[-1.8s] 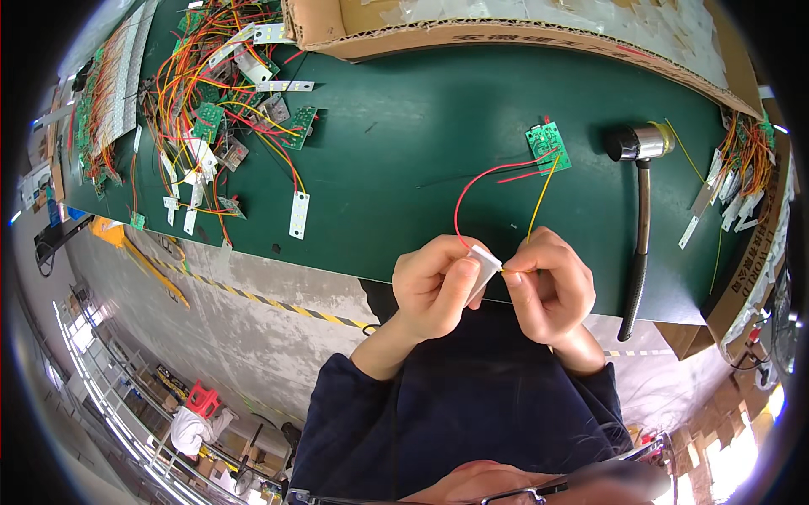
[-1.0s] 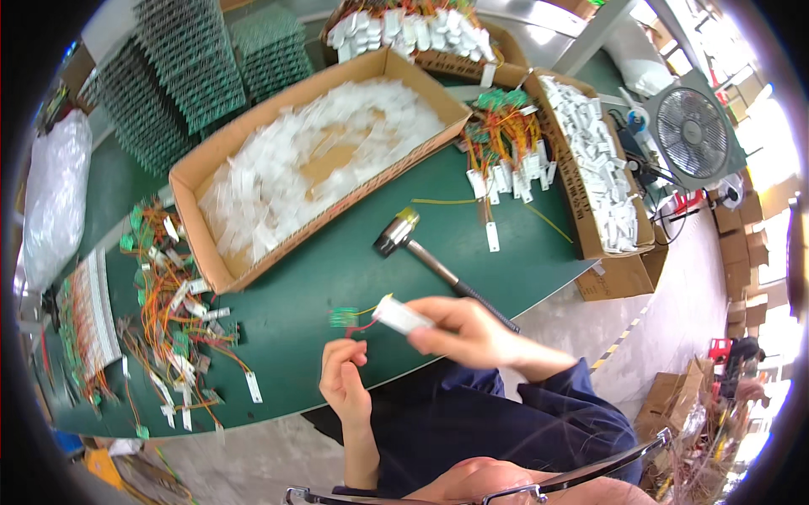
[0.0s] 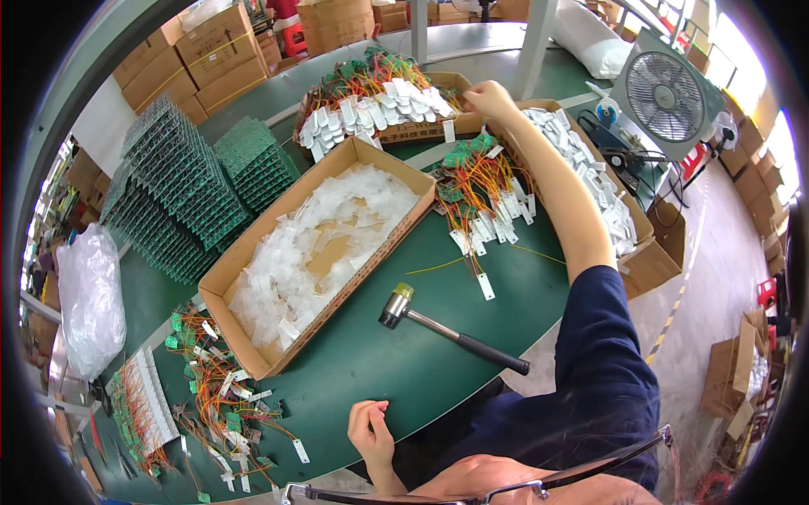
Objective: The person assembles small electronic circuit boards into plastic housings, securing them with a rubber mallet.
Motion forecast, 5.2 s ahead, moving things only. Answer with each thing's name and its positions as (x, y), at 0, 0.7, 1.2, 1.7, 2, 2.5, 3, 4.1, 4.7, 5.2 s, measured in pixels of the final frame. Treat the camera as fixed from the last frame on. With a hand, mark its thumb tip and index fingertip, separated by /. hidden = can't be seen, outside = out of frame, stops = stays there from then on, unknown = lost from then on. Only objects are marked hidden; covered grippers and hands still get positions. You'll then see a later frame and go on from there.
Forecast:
white plastic housing: hidden hidden (433, 329) (408, 378) (408, 378) (408, 378) (408, 378) (417, 378) (413, 379) (406, 381)
green circuit board with wired LED strip: hidden hidden hidden hidden hidden (515, 193) (354, 393) (345, 416) stops
left hand: (372, 406)/(385, 406) (378, 401)/(384, 401) (379, 405)/(386, 405) (394, 407)/(398, 410) (393, 407)/(399, 407) (396, 407)/(399, 407) (355, 412)/(339, 403) (403, 389)/(398, 378) (398, 396)/(396, 391) (395, 394)/(392, 393)
right hand: (468, 97)/(471, 102) (554, 167)/(555, 166) (445, 331)/(435, 314) (482, 284)/(483, 272) (485, 272)/(490, 264) (516, 209)/(518, 190) (370, 377)/(365, 361) (428, 383)/(413, 366) (429, 385)/(419, 379) (424, 390)/(413, 383)

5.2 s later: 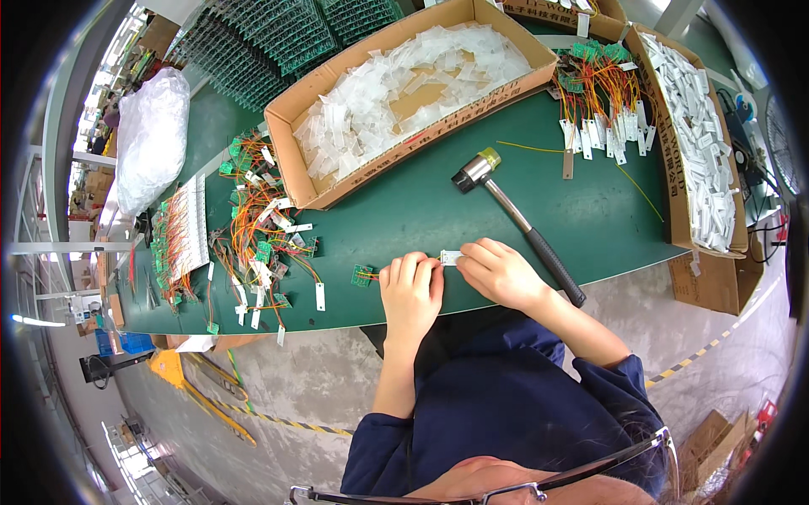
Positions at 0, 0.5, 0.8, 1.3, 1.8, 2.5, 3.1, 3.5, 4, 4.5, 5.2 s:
green circuit board with wired LED strip: (373, 275) (375, 278) (379, 282) (381, 287) (376, 281) (381, 246) (380, 244) (382, 245) (382, 242) (385, 236) (388, 232)
left hand: (439, 268)/(436, 265) (440, 268)/(436, 267) (443, 272)/(439, 270) (441, 278)/(440, 269) (438, 271)/(435, 257) (440, 273)/(439, 251) (433, 271)/(439, 246) (435, 270)/(443, 244) (439, 267)/(445, 243) (443, 259)/(446, 237) (445, 257)/(450, 236)
right hand: (469, 275)/(462, 262) (464, 270)/(458, 258) (463, 270)/(458, 258) (463, 270)/(458, 259) (462, 269)/(457, 260) (463, 269)/(456, 258) (462, 268)/(456, 258) (462, 267)/(456, 259) (468, 267)/(465, 258) (405, 108)/(402, 102) (416, 69)/(419, 68)

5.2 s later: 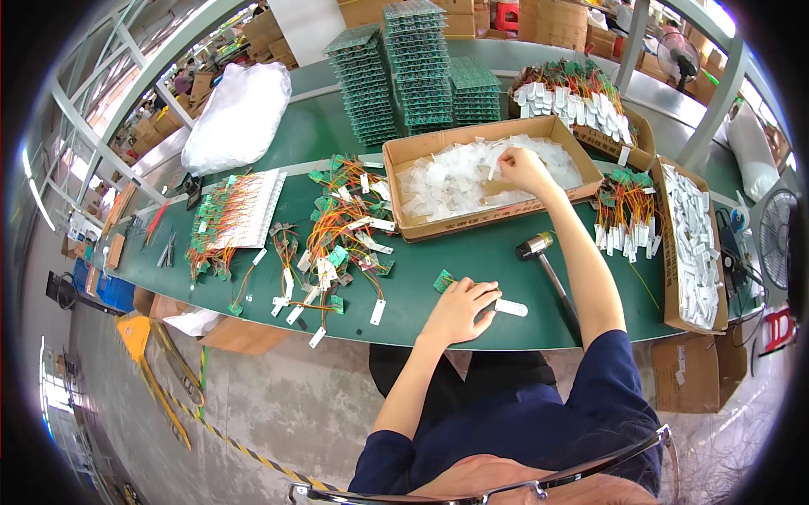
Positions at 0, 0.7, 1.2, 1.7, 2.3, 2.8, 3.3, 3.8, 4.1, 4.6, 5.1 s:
rubber mallet: (555, 280) (555, 280) (555, 280) (555, 280) (554, 279) (566, 294) (546, 340) (530, 334) (567, 301) stops
white plastic housing: (511, 308) (511, 308) (511, 308) (511, 308) (511, 308) (511, 308) (511, 308) (511, 308) (511, 308) (510, 309) (597, 226)
green circuit board with wired LED strip: (449, 282) (446, 285) (446, 287) (445, 287) (445, 288) (445, 286) (445, 286) (445, 283) (445, 286) (446, 286) (585, 268)
translucent plastic cover: (493, 168) (522, 280) (510, 310) (506, 310) (511, 310) (511, 310) (511, 310) (511, 310) (511, 310) (508, 310) (596, 226)
left hand: (489, 314)/(499, 297) (490, 317)/(498, 298) (489, 319)/(497, 300) (487, 320)/(496, 300) (487, 319)/(495, 300) (488, 317)/(497, 298) (488, 318)/(496, 297) (488, 317)/(495, 295) (488, 318)/(497, 294) (486, 317)/(496, 294) (460, 299)/(465, 280)
right hand: (502, 165)/(503, 164) (532, 286)/(534, 281) (521, 323)/(523, 320) (512, 322)/(514, 316) (552, 321)/(557, 308) (583, 344)/(586, 324) (571, 393)/(571, 365) (558, 385)/(555, 356) (579, 350)/(584, 326) (521, 327)/(520, 305) (604, 218)/(603, 206)

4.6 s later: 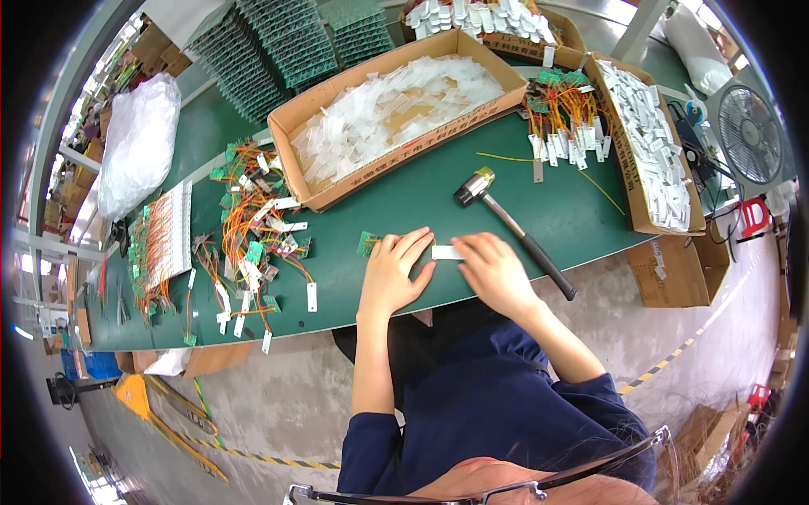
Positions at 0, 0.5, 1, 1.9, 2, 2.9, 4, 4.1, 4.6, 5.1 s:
white plastic housing: (447, 252) (527, 136) outside hidden hidden hidden hidden hidden hidden hidden
green circuit board with wired LED strip: (373, 244) (525, 186) outside hidden hidden hidden hidden hidden hidden hidden
translucent plastic cover: (446, 252) (527, 136) outside hidden hidden hidden hidden hidden hidden hidden
white plastic housing: hidden hidden hidden hidden (634, 135) (439, 250) stops
green circuit board with wired LED strip: hidden hidden hidden hidden hidden hidden (275, 239) (245, 227) (210, 207) hidden
left hand: (428, 264)/(431, 236) (390, 255)/(388, 233) (390, 253)/(390, 234) (405, 250)/(404, 239) (406, 249)/(405, 238) (399, 248)/(400, 240) (269, 247)/(266, 247) (236, 239)/(234, 239) (197, 216)/(198, 215) (267, 213)/(263, 192)
right hand: (469, 266)/(461, 243) (535, 124)/(531, 111) outside (638, 154)/(640, 151) (630, 136)/(631, 133) (453, 260)/(434, 248) stops

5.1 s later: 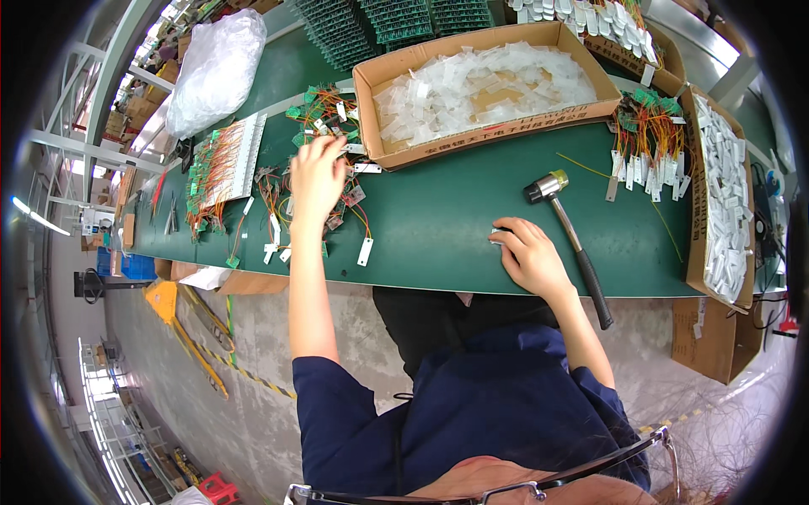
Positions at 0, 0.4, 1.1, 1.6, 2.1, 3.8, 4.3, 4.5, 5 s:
green circuit board with wired LED strip: hidden (345, 140) (285, 131) hidden hidden hidden hidden hidden hidden
green circuit board with wired LED strip: hidden hidden hidden (311, 262) (312, 263) (258, 196) (257, 192) (269, 191) (284, 176)
left hand: (336, 162)/(336, 141) (336, 141)/(333, 137) (271, 106)/(272, 103) (260, 203)/(261, 198) (311, 293)/(305, 282) (222, 202)/(222, 195) (225, 199)/(225, 192) (241, 195)/(242, 188) (249, 177)/(246, 167)

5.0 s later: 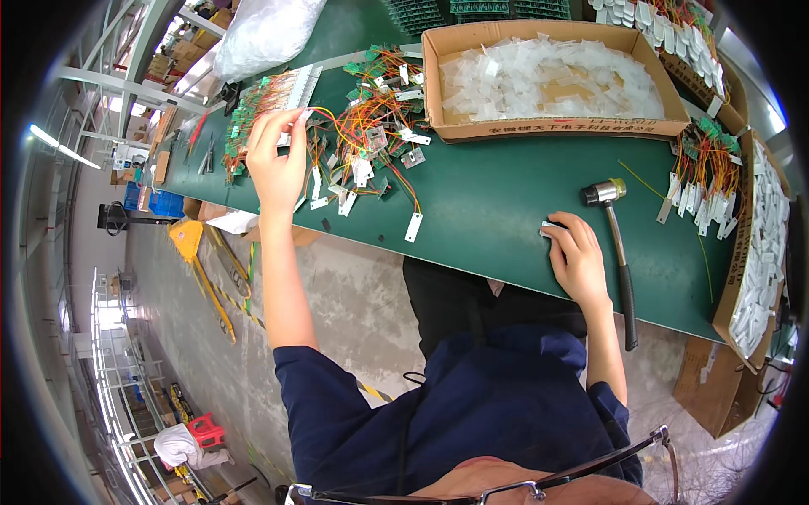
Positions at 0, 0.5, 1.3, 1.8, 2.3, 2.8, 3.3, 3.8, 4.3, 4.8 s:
green circuit board with wired LED strip: (339, 126) (362, 124) (389, 178) (392, 181) (392, 188) (386, 203) (385, 207) (402, 214) (405, 214) (400, 229)
small circuit board with wires: hidden (408, 153) (418, 162) (414, 165) (409, 168) (405, 176) (398, 198) (407, 203) (414, 203) (455, 160)
left hand: (301, 121)/(299, 110) (331, 121)/(331, 110) (396, 193)/(382, 175) (402, 189)/(380, 170) (392, 198)/(385, 173) (398, 201)/(379, 183) (379, 215)/(394, 189) (374, 216)/(404, 197) (380, 217)/(410, 201) (394, 234)/(410, 204)
right hand: (557, 240)/(550, 230) (435, 157)/(430, 156) (424, 158)/(422, 155) (420, 167)/(421, 150) (417, 174)/(411, 165) (410, 187)/(406, 168) (415, 200)/(398, 179) (417, 197)/(405, 178) (421, 196)/(417, 188) (463, 149)/(453, 142)

